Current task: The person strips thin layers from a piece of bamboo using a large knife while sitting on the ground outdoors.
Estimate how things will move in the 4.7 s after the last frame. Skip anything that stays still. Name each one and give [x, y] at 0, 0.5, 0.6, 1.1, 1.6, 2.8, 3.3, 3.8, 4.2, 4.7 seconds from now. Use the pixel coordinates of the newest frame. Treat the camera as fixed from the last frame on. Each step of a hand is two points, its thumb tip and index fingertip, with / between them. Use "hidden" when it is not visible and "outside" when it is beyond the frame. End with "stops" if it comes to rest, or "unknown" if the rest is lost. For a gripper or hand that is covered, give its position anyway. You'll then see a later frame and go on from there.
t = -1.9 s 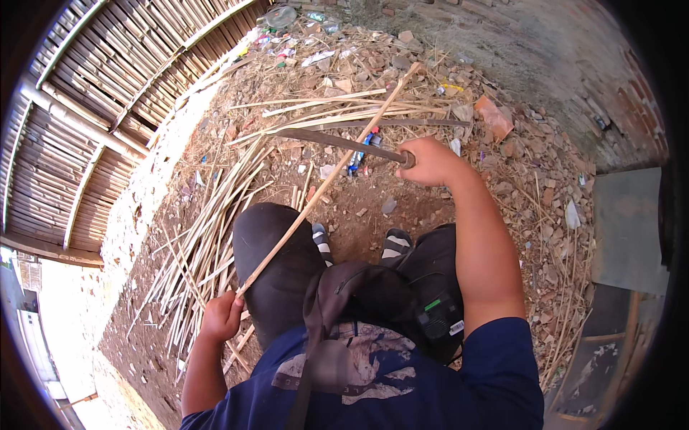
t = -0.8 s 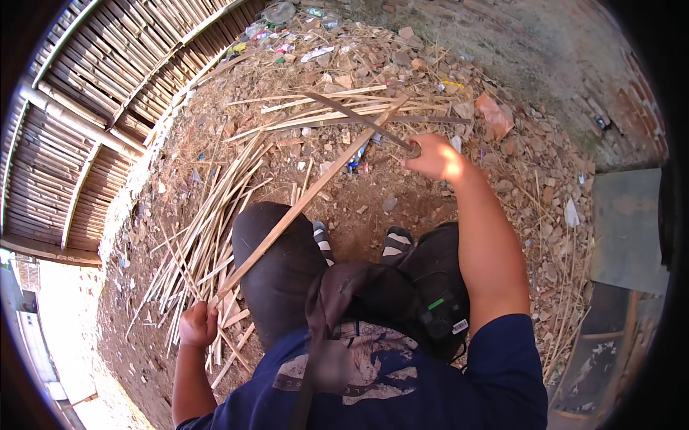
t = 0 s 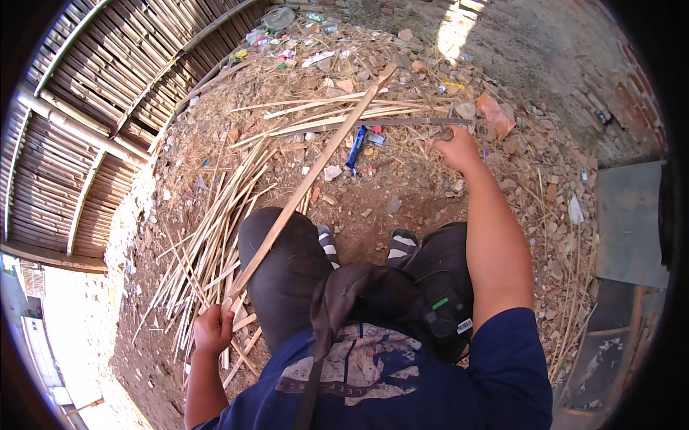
large machete knife: [433, 110] [370, 109] [344, 138] [330, 171] [332, 174] [406, 115] [395, 107] [407, 106] [345, 144] [340, 151]
long flat bamboo strip: [307, 183] [310, 174] [310, 172] [314, 178] [318, 187] [313, 204] [310, 194] [307, 197] [319, 194] [311, 195]
left hand: [229, 313]/[220, 317] [238, 308]/[232, 308] [238, 308]/[235, 306] [233, 309]/[231, 304] [230, 311]/[227, 307] [222, 312]/[217, 325] [225, 315]/[219, 330] [225, 313]/[219, 329] [229, 314]/[222, 330] [223, 313]/[216, 329]
right hand: [429, 142]/[441, 133] [401, 151]/[413, 145] [391, 167]/[401, 156] [384, 186]/[387, 172] [389, 190]/[390, 173] [422, 163]/[430, 148] [415, 153]/[426, 133] [418, 150]/[432, 132] [395, 169]/[402, 155] [393, 174]/[398, 154]

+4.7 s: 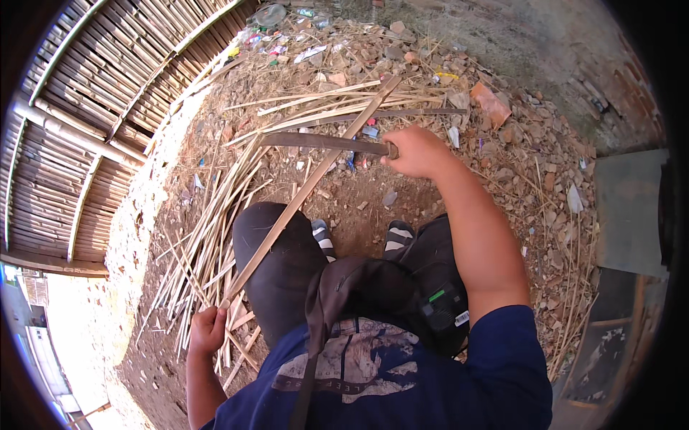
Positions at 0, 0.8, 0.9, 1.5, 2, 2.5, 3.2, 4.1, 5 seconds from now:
large machete knife: [334, 143] [385, 104] [426, 102] [416, 80] [327, 157] [347, 131] [333, 163] [340, 143] [347, 141]
long flat bamboo strip: [307, 188] [305, 198] [270, 159] [308, 178] [313, 189] [307, 196] [313, 204] [317, 192] [311, 201]
left hand: [221, 309]/[214, 326] [226, 309]/[219, 317] [222, 310]/[218, 317] [235, 315]/[224, 322] [234, 314]/[228, 328] [231, 306]/[225, 320] stops
right hand: [388, 165]/[393, 145] [410, 145]/[420, 130] [431, 141]/[447, 128] [419, 128]/[431, 119] [381, 181]/[382, 164] [383, 177]/[390, 164] [381, 195]/[378, 172] [379, 192]/[378, 169] [389, 180]/[388, 156]

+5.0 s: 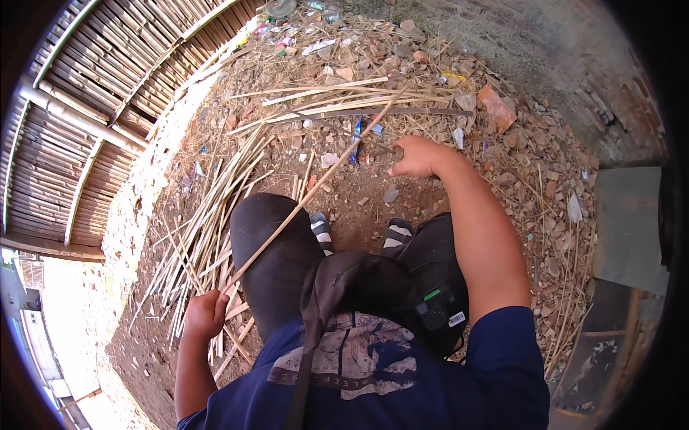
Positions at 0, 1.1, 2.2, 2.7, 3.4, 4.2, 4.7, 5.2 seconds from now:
large machete knife: [350, 133] [333, 154] [401, 105] [434, 108] [402, 70] [322, 149] [327, 146] [339, 136]
long flat bamboo strip: [311, 192] [320, 181] [329, 189] [330, 193] [322, 176] [325, 181] [319, 175] [328, 177]
left hand: [226, 294]/[216, 307] [230, 291]/[218, 302] [232, 287]/[220, 300] [229, 286]/[215, 295] [239, 292]/[231, 295] [244, 290]/[238, 305] stops
right hand: [391, 174]/[390, 150] [394, 174]/[394, 150] [423, 156]/[425, 141] [435, 144]/[441, 142] [417, 125]/[429, 121] [374, 180]/[375, 159] [379, 178]/[378, 159] [389, 177]/[394, 159]

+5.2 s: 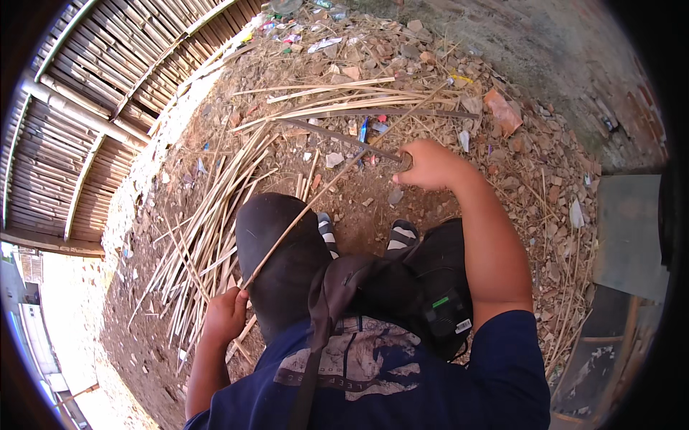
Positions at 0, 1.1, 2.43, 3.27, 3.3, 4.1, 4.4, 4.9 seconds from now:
large machete knife: [347, 139] [332, 155] [329, 148] [342, 131] [333, 143] [383, 107] [366, 127] [344, 139]
long flat bamboo strip: [334, 180] [332, 167] [320, 172] [328, 169] [326, 169] [326, 172] [319, 193] [312, 187]
left hand: [245, 290]/[237, 305] [243, 287]/[240, 302] [242, 290]/[238, 302] [241, 289]/[234, 302] [241, 289]/[234, 302] [236, 290]/[234, 304] [224, 313]/[227, 331] [223, 309]/[234, 326]
right hand: [397, 182]/[402, 164] [381, 187]/[389, 176] [381, 180]/[386, 163] [389, 168]/[385, 151] [389, 169]/[386, 154] [412, 155]/[422, 135] [403, 168]/[409, 149] [390, 176]/[395, 158]

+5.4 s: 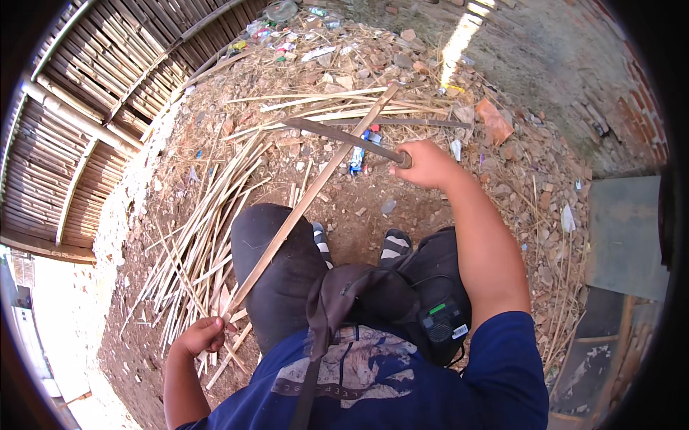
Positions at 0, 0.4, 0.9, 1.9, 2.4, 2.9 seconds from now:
large machete knife: [353, 141] [400, 109] [388, 132] [430, 97] [451, 128] [465, 91]
long flat bamboo strip: [308, 198] [320, 195] [314, 206] [312, 198] [317, 190] [300, 175]
left hand: [221, 319]/[234, 331] [224, 309]/[237, 330] [222, 316]/[223, 338] [222, 319]/[224, 339] [223, 319]/[225, 339] [208, 299]/[209, 315]
right hand: [395, 177]/[402, 158] [415, 159]/[428, 144] [415, 167]/[424, 153] [426, 136]/[439, 127] [433, 152]/[440, 152] [445, 130]/[450, 132]

